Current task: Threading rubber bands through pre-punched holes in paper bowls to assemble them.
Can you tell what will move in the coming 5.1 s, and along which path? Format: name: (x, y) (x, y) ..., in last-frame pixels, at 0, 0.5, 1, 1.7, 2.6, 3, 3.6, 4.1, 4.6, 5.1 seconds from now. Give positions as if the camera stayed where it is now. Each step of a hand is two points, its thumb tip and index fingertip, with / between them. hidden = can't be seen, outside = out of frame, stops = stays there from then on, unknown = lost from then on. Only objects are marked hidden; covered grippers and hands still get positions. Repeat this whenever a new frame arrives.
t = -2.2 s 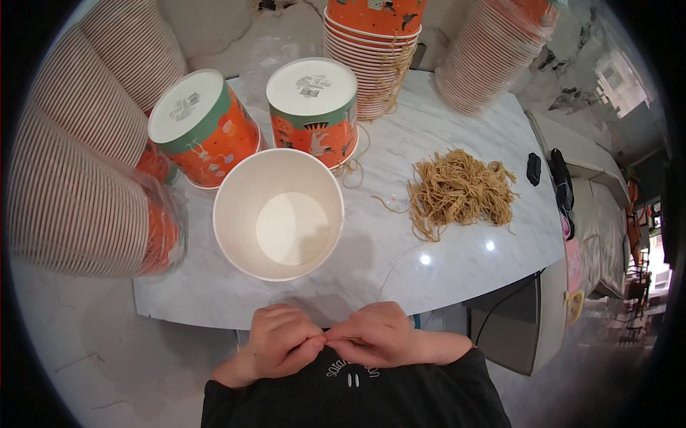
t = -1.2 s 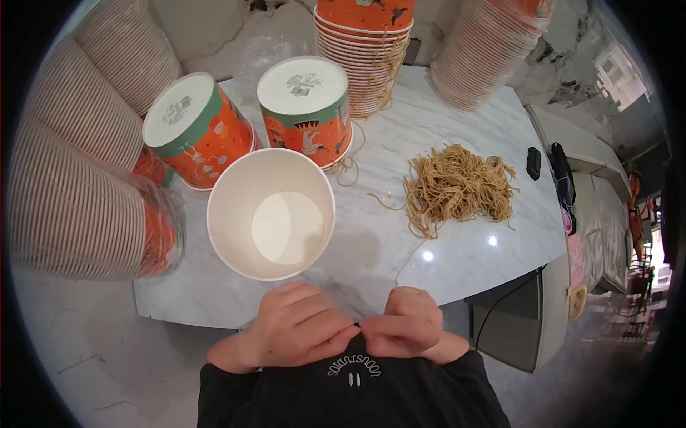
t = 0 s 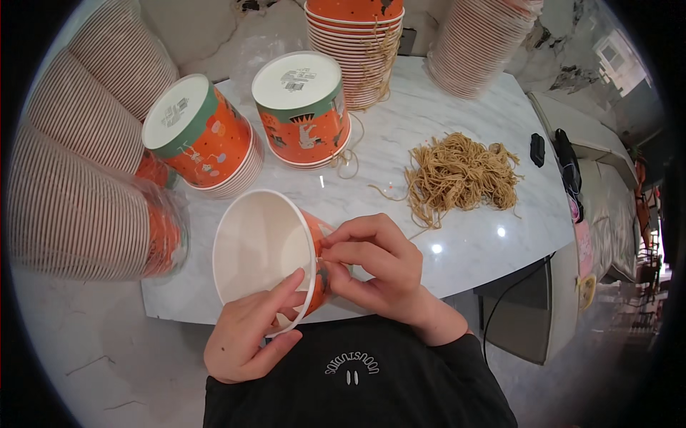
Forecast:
orange paper bowl with white interior: (270, 257) (275, 256) (285, 252) (292, 254) (310, 284) (295, 286) (312, 306) (312, 310) (309, 307) (327, 293)
tan twine strand: (326, 260) (332, 256) (352, 244) (356, 239) (339, 250) (371, 222) (366, 239) (360, 240) (340, 205) (324, 196)
left hand: (293, 335)/(298, 271) (306, 335)/(310, 268) (333, 324)/(342, 261) (343, 306)/(348, 254) (312, 252)/(306, 248) (350, 230)/(346, 216) (351, 252)/(351, 246) (333, 239)/(339, 247) (318, 232)/(323, 242) (316, 210)/(324, 201)
right hand: (333, 265)/(329, 256) (340, 263)/(333, 253) (355, 251)/(350, 240) (352, 246)/(352, 235) (361, 255)/(356, 227) (356, 239)/(352, 222) (365, 221)/(356, 213) (385, 255)/(384, 237) (353, 223)/(346, 209) (338, 196)/(333, 191)

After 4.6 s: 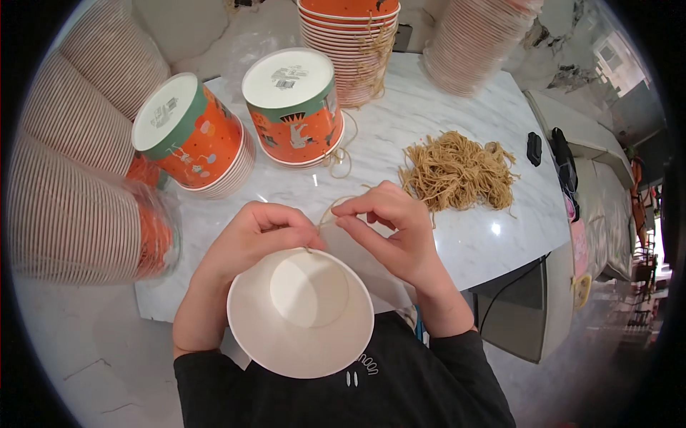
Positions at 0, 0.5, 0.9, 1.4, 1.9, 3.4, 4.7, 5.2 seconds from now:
orange paper bowl with white interior: (301, 310) (320, 296) (321, 296) (320, 289) stops
tan twine strand: (332, 207) (315, 198) (316, 196) (337, 187) (339, 193) (334, 210) (349, 204) (346, 212)
left hand: (309, 234)/(315, 244) (308, 211)/(316, 202) (316, 202)/(310, 177) (328, 193)/(339, 171) (332, 199)/(335, 187) (324, 215)/(317, 210) (337, 205)/(339, 206) (339, 208)/(340, 210)
right hand: (345, 225)/(338, 210) (330, 197)/(325, 192) (332, 197)/(326, 192) (343, 196)/(338, 190) (348, 200)/(349, 196) (346, 217)/(347, 208) (357, 213)/(359, 203) (357, 215)/(361, 205)

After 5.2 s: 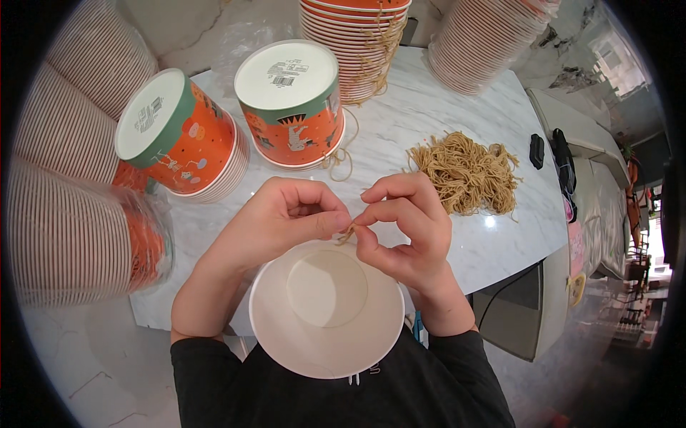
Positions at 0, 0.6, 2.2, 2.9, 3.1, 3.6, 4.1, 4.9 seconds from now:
tan twine strand: (350, 226) (348, 217) (357, 219) (350, 224) (350, 226) (351, 226) (355, 224) (358, 211)
left hand: (343, 221)/(343, 223) (340, 212)/(340, 211) (345, 231)/(329, 206) (342, 232)/(325, 215) (345, 232)/(326, 216) (343, 232)/(320, 217) (344, 234)/(320, 216) (346, 224)/(322, 207)
right hand: (362, 228)/(367, 220) (359, 224)/(357, 214) (359, 235)/(358, 211) (355, 234)/(346, 209) (359, 227)/(351, 214) (361, 229)/(356, 219) (368, 227)/(371, 219) (373, 212)/(377, 207)

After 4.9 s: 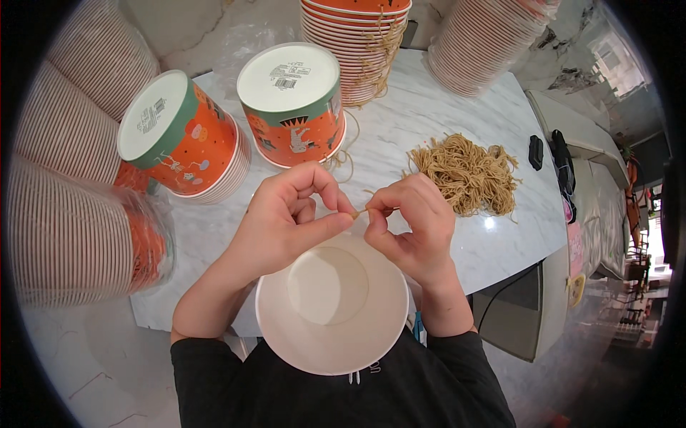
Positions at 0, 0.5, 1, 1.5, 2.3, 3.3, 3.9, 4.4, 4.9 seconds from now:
orange paper bowl with white interior: (331, 303) (331, 299) (339, 302) (347, 302) (317, 238) (311, 222) stops
tan twine strand: (360, 212) (358, 212) (361, 213) (381, 221) (393, 211) (374, 211) (353, 238) (354, 239) (347, 229)
left hand: (348, 224)/(325, 208) (344, 221)/(339, 217) (344, 238)/(344, 226) (322, 250)/(321, 242) (275, 187)/(272, 178) (359, 329)/(363, 319) (350, 323)/(349, 322) (347, 315)/(350, 325) (336, 296)/(345, 275)
right hand: (374, 213)/(379, 208) (372, 214)/(374, 206) (370, 202)/(375, 201) (463, 179)/(461, 182) (557, 274)/(501, 213) (381, 294)/(396, 269) (365, 321)/(364, 316) (365, 319)/(365, 315) (357, 298)/(361, 292)

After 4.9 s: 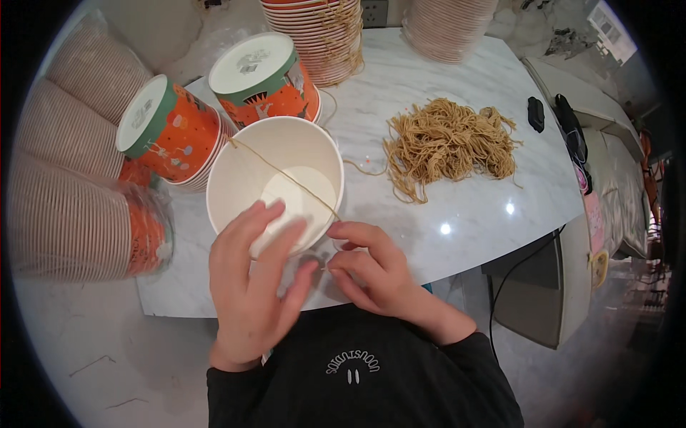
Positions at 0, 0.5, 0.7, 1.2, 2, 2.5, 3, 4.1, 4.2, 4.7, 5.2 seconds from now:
orange paper bowl with white interior: (275, 186) (263, 205) (263, 211) (267, 217) (269, 212) (264, 222) (264, 233) (266, 205) (277, 200) (270, 223) (323, 267)
tan twine strand: (315, 197) (297, 203) (294, 211) (294, 223) (290, 225) (281, 237) (280, 246) (320, 207) (332, 203) (326, 205) (317, 236)
left hand: (299, 262)/(297, 235) (294, 265)/(299, 236) (295, 273)/(300, 249) (308, 279)/(302, 259) (287, 263)/(287, 266) (288, 272)/(299, 262) (295, 283)/(304, 274) (302, 238)/(307, 240) (307, 230)/(314, 233) (322, 235)/(327, 225) (298, 183)/(306, 156)
right hand: (334, 270)/(333, 262) (324, 283)/(326, 278) (325, 290)/(327, 286) (337, 271)/(335, 263) (334, 272)/(330, 266) (330, 276)/(326, 271) (333, 282)/(329, 280) (371, 244)/(367, 235) (375, 237)/(371, 228) (341, 219)/(337, 201) (327, 212)/(312, 204)

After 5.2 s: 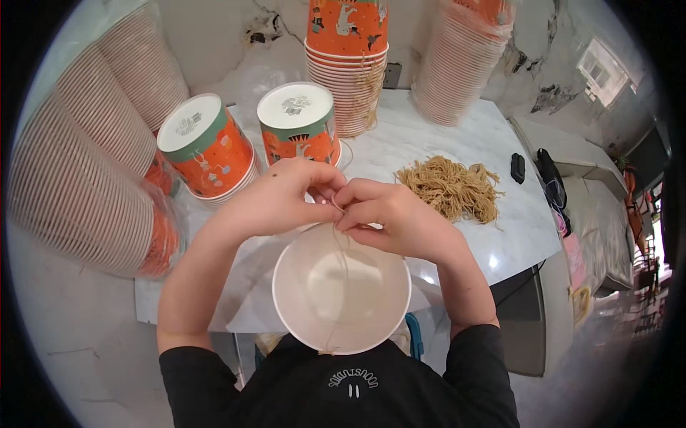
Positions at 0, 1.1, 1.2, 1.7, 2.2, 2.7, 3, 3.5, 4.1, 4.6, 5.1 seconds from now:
orange paper bowl with white interior: (342, 285) (305, 257) (311, 256) (315, 242) (312, 245) stops
tan twine strand: (343, 255) (286, 226) (293, 230) (271, 247) (275, 238) (271, 244) (274, 252) (266, 255) (271, 240) stops
left hand: (334, 210)/(341, 191) (301, 159)/(301, 165) (304, 159)/(303, 165) (291, 187)/(282, 184) (302, 179)/(295, 174) (286, 188)/(293, 160) (283, 185)/(286, 158) (282, 197)/(284, 182) (301, 181)/(289, 181) (295, 185)/(286, 180) (292, 183)/(295, 174)
right hand: (353, 236)/(343, 229) (319, 197)/(313, 190) (319, 192)/(313, 187) (317, 166)/(318, 162) (312, 179)/(314, 176) (316, 166)/(317, 165) (315, 169)/(316, 166) (312, 173)/(314, 168) (310, 173)/(308, 170) (310, 172)/(307, 169) (314, 187)/(310, 181)

